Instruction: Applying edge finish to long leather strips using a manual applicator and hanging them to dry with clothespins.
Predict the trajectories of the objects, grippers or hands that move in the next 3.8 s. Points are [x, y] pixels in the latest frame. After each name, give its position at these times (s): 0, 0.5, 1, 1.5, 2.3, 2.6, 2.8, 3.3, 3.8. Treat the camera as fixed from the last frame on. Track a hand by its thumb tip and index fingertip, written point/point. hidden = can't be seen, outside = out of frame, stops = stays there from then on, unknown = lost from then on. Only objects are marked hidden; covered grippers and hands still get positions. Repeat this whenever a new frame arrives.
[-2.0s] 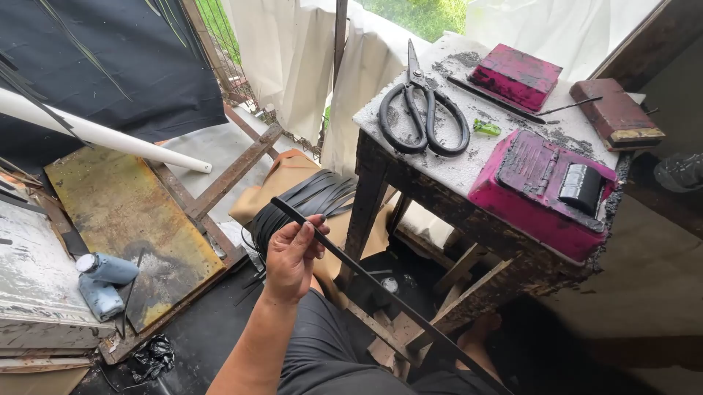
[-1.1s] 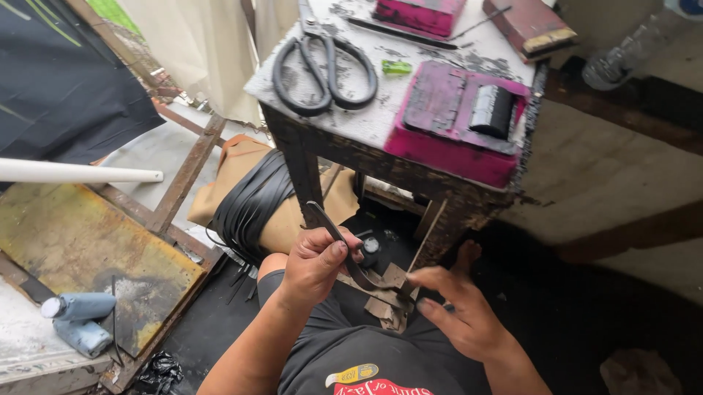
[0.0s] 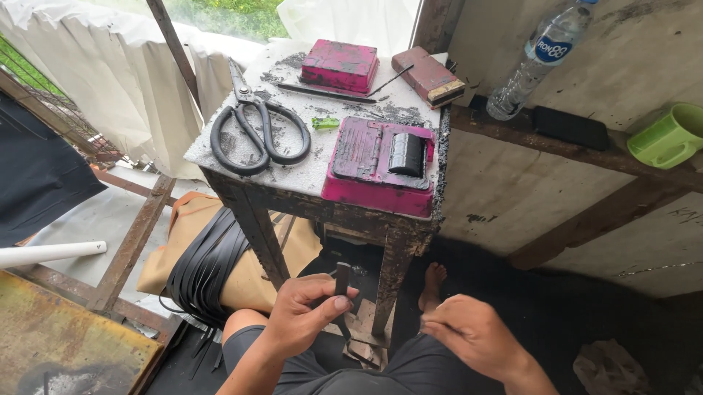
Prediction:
long black leather strip: [344, 327] [373, 290] [386, 299] [395, 305] [364, 254] [314, 209] [293, 156] outside [293, 16]
left hand: [348, 298]/[357, 295] [375, 305]/[383, 301] [388, 314]/[352, 329] [386, 320]/[386, 329] [277, 282]/[286, 265] [214, 234]/[214, 210] [179, 158]/[169, 142] [180, 12]/[173, 8] [224, 34]/[219, 27]
right hand: [425, 327]/[425, 324] [414, 297]/[411, 267] [399, 297]/[402, 284] [416, 296]/[411, 281] [550, 215]/[563, 201] [526, 211]/[522, 172] [502, 184]/[492, 171] [425, 132]/[427, 112] [417, 133]/[420, 117]

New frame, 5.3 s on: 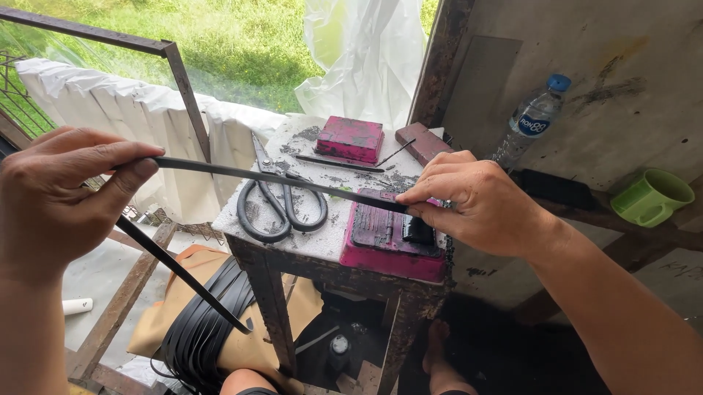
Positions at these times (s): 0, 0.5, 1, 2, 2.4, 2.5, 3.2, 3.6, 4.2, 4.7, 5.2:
long black leather strip: [253, 176] [282, 191] [325, 200] [403, 215] [446, 221] [453, 222] [476, 227] [480, 244] [410, 222] [348, 202] [351, 205]
left hand: [154, 160]/[153, 145] [194, 185]/[194, 172] [242, 194]/[243, 182] [320, 207]/[319, 207] [366, 217]/[361, 214] [378, 218]/[374, 214] [422, 217]/[422, 211] [451, 239]/[451, 231] [376, 221]/[382, 209] [264, 193]/[273, 183] [273, 206]/[275, 194]
right hand: [410, 213]/[400, 201] [431, 215]/[420, 210] [470, 220]/[462, 221] [553, 239]/[546, 232] [600, 245]/[593, 243] [612, 245]/[602, 243] [638, 265]/[615, 253] [572, 255]/[535, 249] [477, 232]/[456, 225] [450, 220]/[430, 212] [456, 219]/[435, 219]

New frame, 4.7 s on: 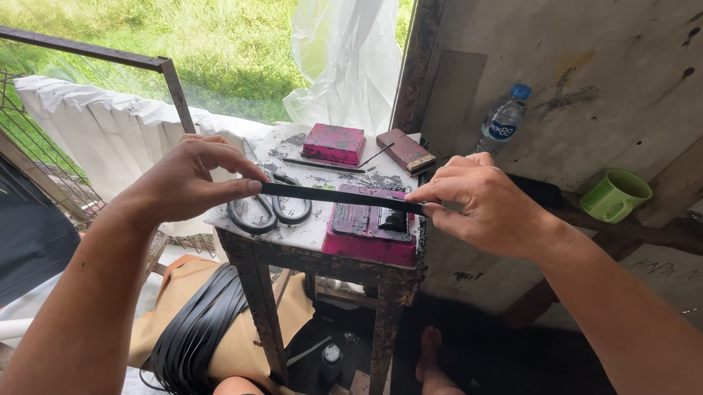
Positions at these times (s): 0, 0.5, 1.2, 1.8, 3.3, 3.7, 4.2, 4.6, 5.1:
long black leather strip: [335, 196] [338, 200] [400, 208] [449, 216] [423, 217] [359, 199] [359, 203] [403, 209] [458, 219]
left hand: [259, 188]/[267, 180] [267, 202]/[269, 191] [337, 205]/[337, 200] [390, 214]/[387, 208] [385, 213]/[391, 206] [290, 194]/[295, 185] [295, 198]/[296, 193] [338, 202]/[337, 201] [387, 212]/[384, 209]
right hand: [427, 211]/[409, 204] [433, 210]/[414, 211] [499, 224]/[484, 218] [555, 237]/[538, 227] [474, 223]/[451, 213] [446, 211]/[428, 207] [446, 214]/[427, 213] [487, 221]/[470, 218] [538, 233]/[521, 226]

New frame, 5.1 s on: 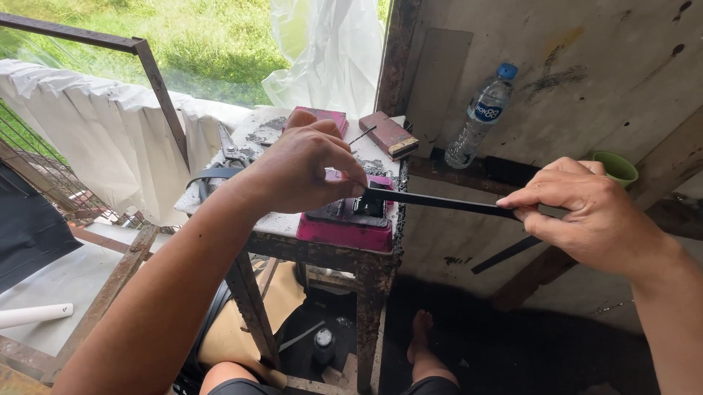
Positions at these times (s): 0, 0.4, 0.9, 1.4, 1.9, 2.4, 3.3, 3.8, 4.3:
long black leather strip: [439, 202] [447, 204] [457, 203] [436, 201] [349, 186] [338, 186] [440, 201] [456, 203] [464, 200]
left hand: [367, 195]/[364, 193] [381, 193]/[383, 188] [405, 190]/[402, 187] [397, 195]/[398, 190] [271, 181]/[275, 171] [265, 180]/[267, 174] [362, 193]/[362, 189] [379, 190]/[380, 183] [393, 186]/[392, 182]
right hand: [521, 215]/[503, 209] [527, 220]/[504, 213] [530, 216]/[503, 220] [474, 204]/[450, 193] [439, 194]/[420, 190] [424, 196]/[405, 195] [517, 215]/[501, 205] [533, 218]/[511, 210] [529, 215]/[504, 222]

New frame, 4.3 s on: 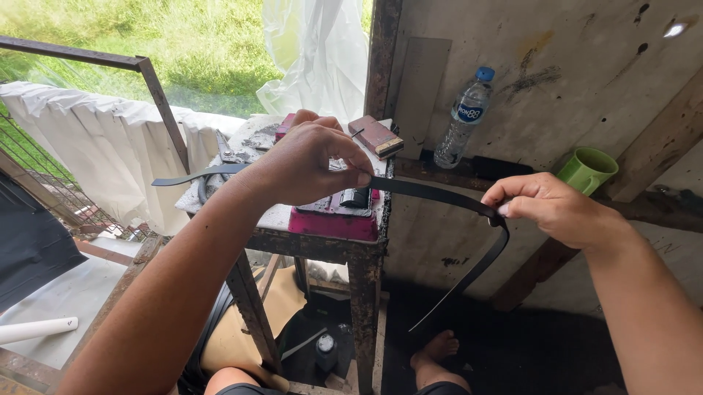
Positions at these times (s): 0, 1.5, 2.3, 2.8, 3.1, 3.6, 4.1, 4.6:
long black leather strip: [442, 194] [351, 187] [428, 194] [448, 194] [457, 196] [460, 195] [425, 190] [360, 185]
left hand: [372, 182]/[372, 179] [276, 183]/[278, 177] [346, 192]/[348, 187] [366, 184]/[367, 183] [376, 180]/[374, 180] [396, 179]/[394, 178] [373, 184]/[366, 180] [284, 183]/[281, 175]
right hand: [505, 207]/[483, 215] [424, 195]/[404, 192] [494, 200]/[480, 194] [516, 200]/[497, 194] [512, 201]/[501, 209] [488, 183]/[464, 195] [440, 191]/[425, 183] [407, 188]/[392, 183]

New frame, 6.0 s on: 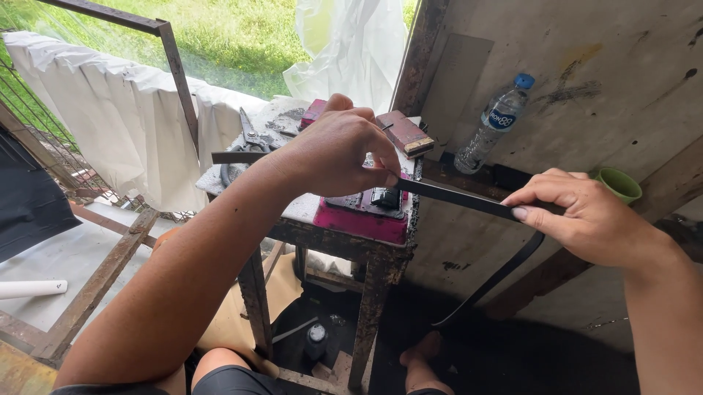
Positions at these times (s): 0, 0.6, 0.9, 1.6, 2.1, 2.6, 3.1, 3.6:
long black leather strip: [478, 203] [490, 194] [487, 196] [408, 177] [387, 177] [371, 178] [420, 187] [472, 198]
left hand: [397, 184]/[397, 182] [417, 176]/[413, 173] [428, 181]/[426, 179] [308, 171]/[312, 167] [274, 167]/[281, 161] [265, 167]/[269, 163] [319, 173]/[319, 171] [369, 179]/[369, 177]
right hand: [521, 213]/[505, 210] [516, 194]/[491, 207] [494, 181]/[467, 184] [459, 187]/[444, 181] [444, 186]/[429, 178] [432, 189]/[415, 183] [476, 195]/[463, 192] [526, 206]/[520, 204]

